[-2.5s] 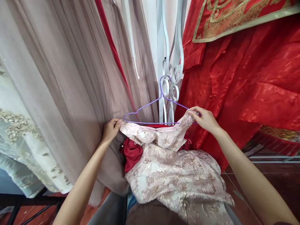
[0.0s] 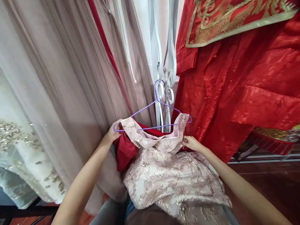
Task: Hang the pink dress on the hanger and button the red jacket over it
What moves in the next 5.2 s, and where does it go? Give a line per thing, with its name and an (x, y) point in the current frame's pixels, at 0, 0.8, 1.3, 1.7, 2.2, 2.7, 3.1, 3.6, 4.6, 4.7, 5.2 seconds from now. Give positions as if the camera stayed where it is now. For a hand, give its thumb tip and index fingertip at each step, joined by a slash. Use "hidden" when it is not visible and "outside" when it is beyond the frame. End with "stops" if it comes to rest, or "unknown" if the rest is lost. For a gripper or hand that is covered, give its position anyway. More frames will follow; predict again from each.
red jacket with ornate buttons: (127, 149) (125, 146) (158, 130) (158, 121) (156, 120) (158, 122) (158, 129) stops
left hand: (124, 116)/(129, 122) (130, 114)/(132, 120) (132, 116)/(133, 116) (130, 119)/(131, 115) (130, 116)/(127, 112) (128, 125)/(129, 122) (149, 133)/(145, 136) (152, 136)/(150, 135) (156, 138)/(152, 133) (155, 138)/(153, 133) (158, 139)/(157, 134)
right hand: (181, 143)/(180, 142) (177, 138)/(176, 137) (194, 112)/(189, 109) (211, 93)/(202, 93) (188, 113)/(192, 118) (166, 130)/(169, 136) (156, 140)/(156, 144) (159, 141)/(155, 141) (162, 135)/(160, 131) stops

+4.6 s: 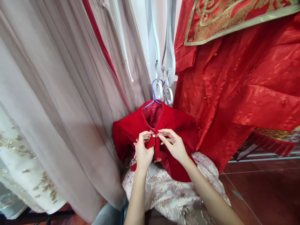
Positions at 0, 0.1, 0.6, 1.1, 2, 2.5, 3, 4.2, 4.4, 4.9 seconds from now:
red jacket with ornate buttons: (157, 132) (156, 132) (156, 133) (156, 134) (157, 134) (158, 137) (156, 140) (155, 138) stops
left hand: (155, 140)/(151, 135) (154, 141)/(151, 135) (157, 141)/(155, 137) (156, 139)/(155, 136) (157, 138)/(158, 139) (145, 135)/(154, 137) (155, 153)/(159, 165) (136, 144)/(138, 144) (139, 147)/(139, 145) (141, 148)/(141, 145)
right hand: (161, 137)/(159, 133) (161, 137)/(158, 133) (162, 137)/(157, 135) (160, 136)/(156, 133) (161, 134)/(156, 129) (166, 151)/(169, 139) (153, 164)/(155, 155) (145, 152)/(142, 148) (142, 149)/(139, 145) (143, 146)/(140, 141)

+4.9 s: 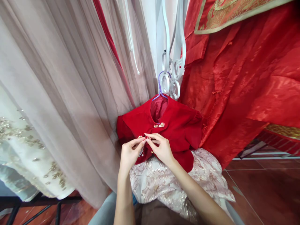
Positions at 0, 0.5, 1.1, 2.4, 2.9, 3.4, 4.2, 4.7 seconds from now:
left hand: (146, 142)/(145, 139) (146, 141)/(138, 140) (144, 148)/(144, 148) (149, 161)/(150, 160) (150, 159)/(150, 160) (151, 161)/(150, 159) (151, 161)/(151, 159) (152, 160)/(152, 158)
right hand: (148, 140)/(144, 135) (148, 139)/(146, 135) (154, 152)/(154, 144) (152, 165)/(155, 160) (151, 160)/(152, 156) (154, 157)/(154, 155) (154, 158)/(153, 153) (155, 158)/(154, 152)

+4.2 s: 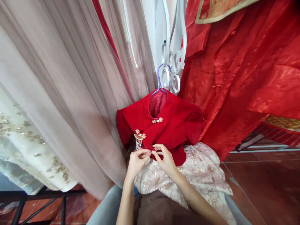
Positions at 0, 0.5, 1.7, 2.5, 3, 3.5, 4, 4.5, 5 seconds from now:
left hand: (152, 155)/(152, 153) (153, 153)/(153, 152) (150, 152)/(149, 150) (152, 154)/(151, 153) (152, 152)/(152, 153) (144, 134)/(145, 131) (146, 130)/(142, 128) (163, 124)/(162, 124) (157, 119)/(158, 123)
right hand: (154, 152)/(153, 147) (155, 151)/(154, 146) (155, 153)/(155, 146) (154, 153)/(154, 147) (154, 154)/(154, 148) (161, 160)/(159, 153) (170, 164)/(167, 158) (171, 163)/(169, 157) (171, 161)/(170, 155)

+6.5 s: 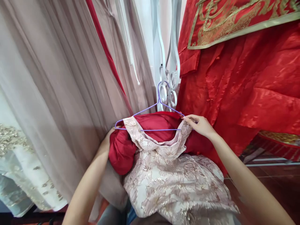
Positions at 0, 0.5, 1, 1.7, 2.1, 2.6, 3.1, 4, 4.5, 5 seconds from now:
red jacket with ornate buttons: (158, 126) (132, 164) stops
left hand: (123, 128)/(126, 131) (118, 118)/(127, 119) (133, 120)/(134, 118) (136, 120)/(136, 120) (131, 118)/(133, 118) (128, 141)/(129, 146) (145, 122)/(143, 126) (142, 120)/(141, 123) stops
right hand: (185, 118)/(183, 120) (186, 120)/(185, 119) (187, 117)/(185, 118) (191, 111)/(189, 111) (194, 116)/(192, 116) (209, 131)/(207, 131) (210, 128)/(208, 130) (217, 127)/(215, 128) (214, 125)/(213, 127) (188, 116)/(187, 116)

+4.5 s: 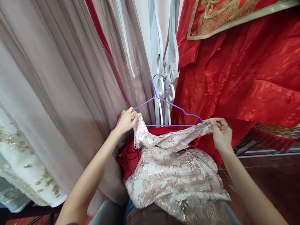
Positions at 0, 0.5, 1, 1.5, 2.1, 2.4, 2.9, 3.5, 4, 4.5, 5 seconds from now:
red jacket with ornate buttons: (129, 157) (129, 157) (129, 157) (129, 157) (129, 157) (129, 157) (131, 157) (156, 131) (157, 116) (158, 117) (159, 122)
left hand: (140, 115)/(138, 119) (139, 116)/(139, 118) (114, 126)/(117, 127) (114, 126)/(116, 127) (117, 117)/(120, 118) (127, 113)/(131, 111) (126, 155)/(124, 153) (115, 122)/(119, 123) (110, 100)/(113, 102) (103, 108)/(108, 114) (138, 128)/(139, 132)
right hand: (211, 119)/(210, 121) (186, 111)/(184, 110) (185, 110)/(183, 111) (185, 110)/(183, 111) (185, 110)/(183, 111) (187, 111)/(184, 111) (184, 147)/(185, 139) (195, 113)/(192, 116) (201, 88)/(198, 92) (208, 100)/(203, 106) (166, 128)/(169, 133)

